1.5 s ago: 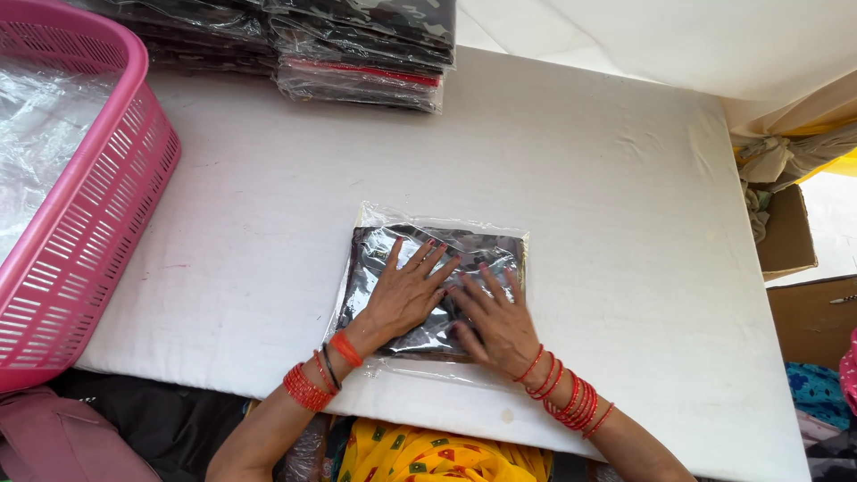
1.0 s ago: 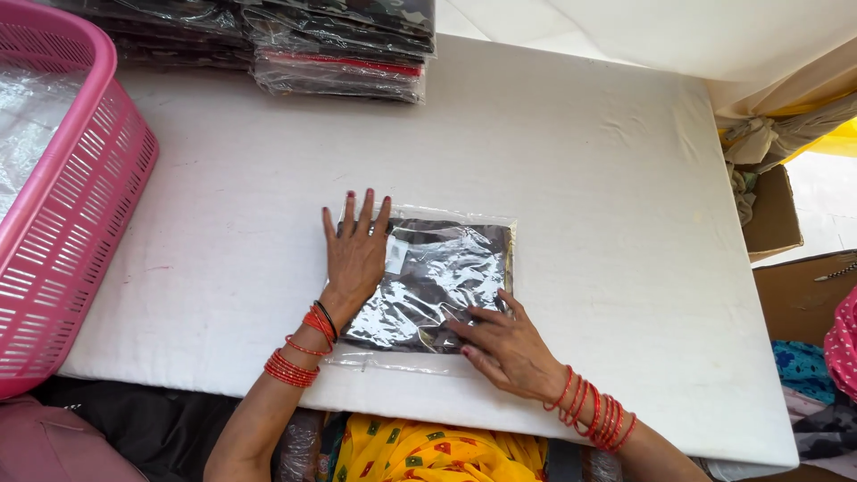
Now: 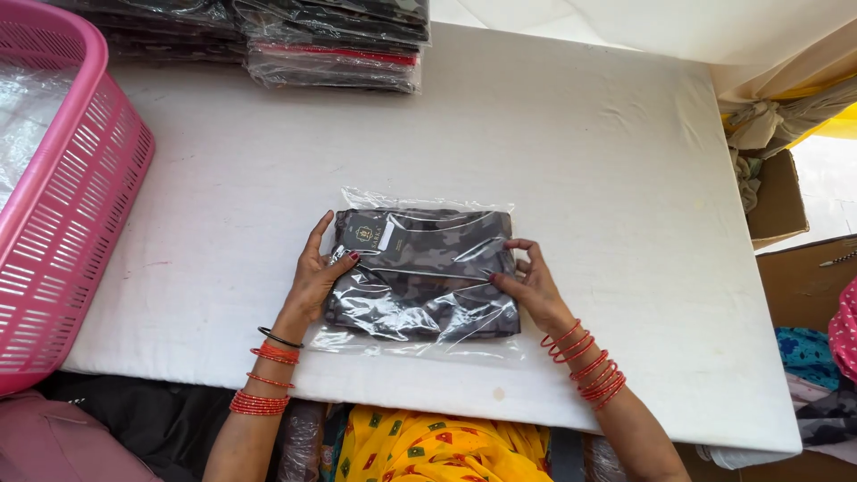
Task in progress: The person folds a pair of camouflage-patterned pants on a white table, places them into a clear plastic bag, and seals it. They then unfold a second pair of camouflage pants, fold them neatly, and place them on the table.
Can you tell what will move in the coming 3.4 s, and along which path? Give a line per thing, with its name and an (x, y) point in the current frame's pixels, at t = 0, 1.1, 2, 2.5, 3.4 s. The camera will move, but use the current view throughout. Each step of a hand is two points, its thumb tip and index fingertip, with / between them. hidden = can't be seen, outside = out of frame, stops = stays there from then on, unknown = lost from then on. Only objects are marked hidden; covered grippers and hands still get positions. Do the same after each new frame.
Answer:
grey camouflage pants in clear plastic bag: (423, 274) (432, 257) (386, 89) outside outside
left hand: (360, 261)/(333, 217) (371, 257)/(353, 223) (291, 82)/(283, 32) outside outside
right hand: (496, 279)/(507, 245) (496, 258)/(518, 220) (495, 97)/(490, 54) outside outside

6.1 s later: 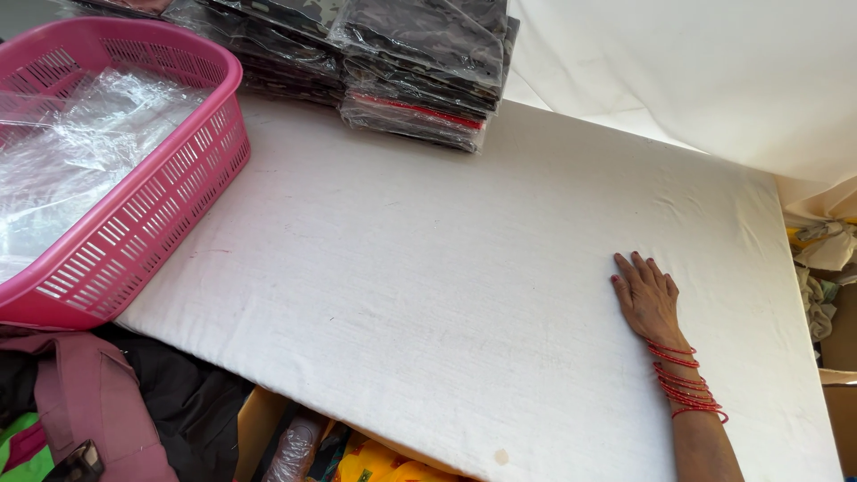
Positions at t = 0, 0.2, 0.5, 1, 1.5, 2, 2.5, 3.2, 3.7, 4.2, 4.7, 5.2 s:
green camouflage pants with tag: hidden (228, 144) (485, 268) (498, 282) (508, 285) (640, 288) (549, 292) (536, 277) (457, 136) (439, 345) (435, 160) (450, 285)
right hand: (616, 279)/(620, 256) (616, 277)/(620, 255) (642, 263)/(641, 248) (663, 268)/(654, 256) (652, 287)/(653, 267) (566, 189)/(576, 89) outside/(645, 370) (829, 418)/(851, 362) outside outside outside (840, 371)/outside

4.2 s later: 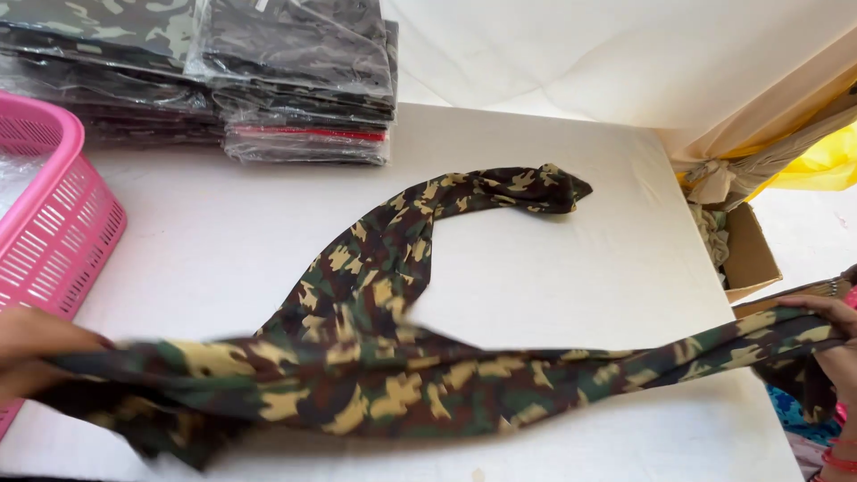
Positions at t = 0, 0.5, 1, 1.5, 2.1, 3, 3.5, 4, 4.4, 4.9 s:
green camouflage pants with tag: (382, 361) (332, 170) (391, 287) (385, 281) (403, 261) (482, 273) (433, 283) (484, 277) stops
left hand: (89, 376)/(118, 361) outside/(8, 88) (152, 385)/(167, 363) (261, 325)/(218, 287) (359, 298)/(344, 263) (342, 356)/(434, 337) (350, 255)/(362, 228) (348, 277)/(364, 250) (361, 281)/(372, 252) (269, 302)/(269, 300)
right hand: (791, 316)/(789, 301) (768, 202)/(784, 204) (735, 277)/(752, 253) (579, 260)/(572, 227) (376, 337)/(363, 311) (599, 181)/(608, 174) (442, 274)/(435, 248) (429, 276)/(417, 262) (395, 313)/(411, 285) (408, 304)/(416, 287)

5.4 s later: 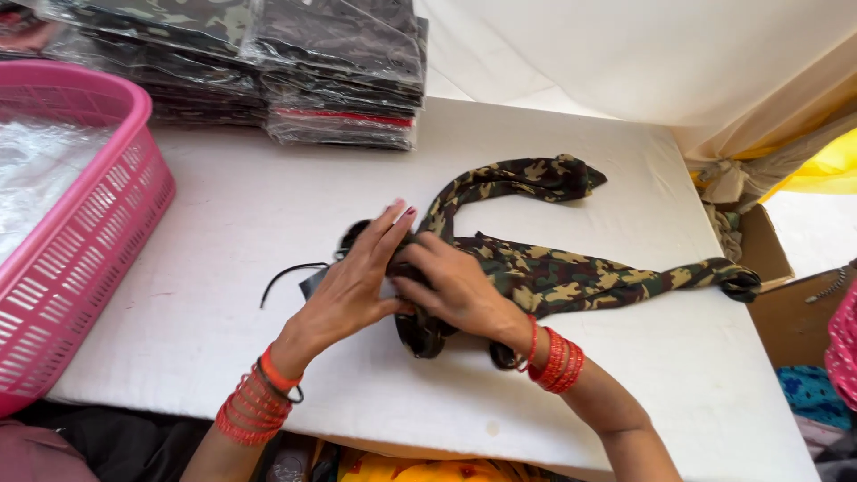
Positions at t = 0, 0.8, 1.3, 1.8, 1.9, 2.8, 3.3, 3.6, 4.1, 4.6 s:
green camouflage pants with tag: (502, 268) (407, 196) (303, 248) (388, 282) (387, 266) (415, 315) (412, 307) (398, 271) (403, 273) (404, 269)
left hand: (397, 291)/(396, 201) (308, 200)/(236, 195) unknown
right hand: (400, 286)/(401, 262) (480, 232)/(490, 204) (512, 236)/(512, 201) (734, 315)/(720, 298) (748, 315)/(737, 302) (740, 303)/(734, 297) (733, 257)/(729, 256) (687, 199)/(711, 182) (688, 373)/(694, 349) (760, 319)/(751, 303)

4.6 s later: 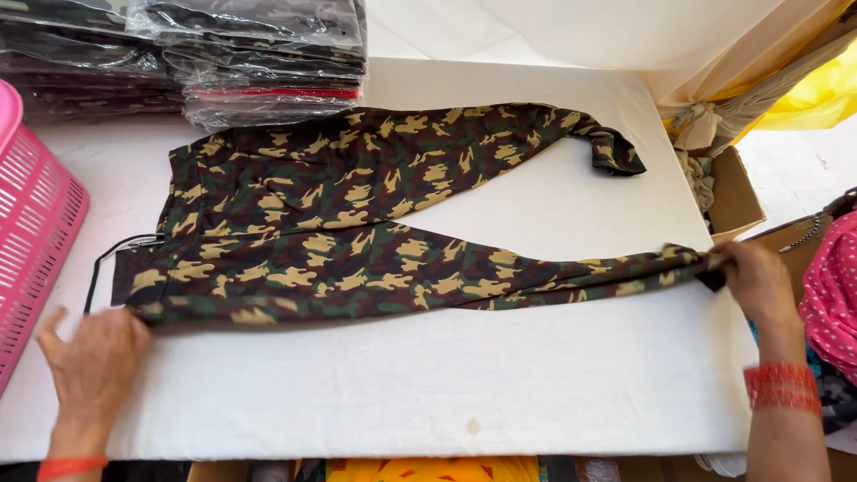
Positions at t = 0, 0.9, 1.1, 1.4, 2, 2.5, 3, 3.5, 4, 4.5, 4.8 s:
green camouflage pants with tag: (368, 248) (356, 261) (357, 266) (363, 267) (359, 252) (356, 249) (352, 251) (351, 254) (356, 249) (339, 255) (339, 260)
left hand: (130, 320)/(120, 331) (94, 382)/(103, 367) (95, 406)/(109, 387) (254, 284)/(256, 257) (320, 201)/(314, 198) (285, 183)/(274, 166) (274, 297)/(256, 277) (116, 335)/(80, 355) (152, 276)/(125, 297) (115, 288)/(70, 307) (117, 302)/(81, 314)
right hand: (724, 262)/(715, 247) (780, 346)/(762, 332) (788, 347)/(763, 334) (714, 280)/(716, 263) (695, 280)/(702, 268) (699, 278)/(713, 267) (724, 263)/(733, 261) (726, 285)/(757, 272) (731, 287)/(747, 279) (730, 291)/(743, 273) (727, 300)/(752, 269)

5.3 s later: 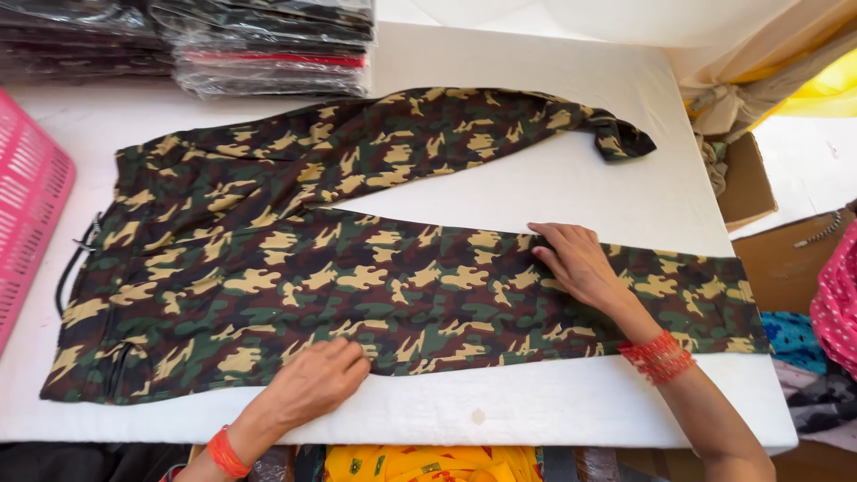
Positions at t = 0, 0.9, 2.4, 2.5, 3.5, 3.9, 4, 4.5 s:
green camouflage pants with tag: (335, 248) (335, 248) (335, 248) (335, 248) (342, 231) (354, 216) stops
left hand: (358, 380)/(354, 370) (340, 221)/(348, 194) (142, 291)/(111, 263) (168, 270)/(142, 241) (178, 154)/(168, 139) (175, 152)/(162, 144) (171, 149)/(158, 142) (182, 153)/(168, 140)
right hand: (537, 250)/(532, 226) (550, 273)/(555, 230) (704, 271)/(736, 248) (698, 266)/(728, 238) (605, 138)/(602, 130) (647, 96)/(653, 80) (646, 124)/(651, 108) (598, 155)/(618, 139)

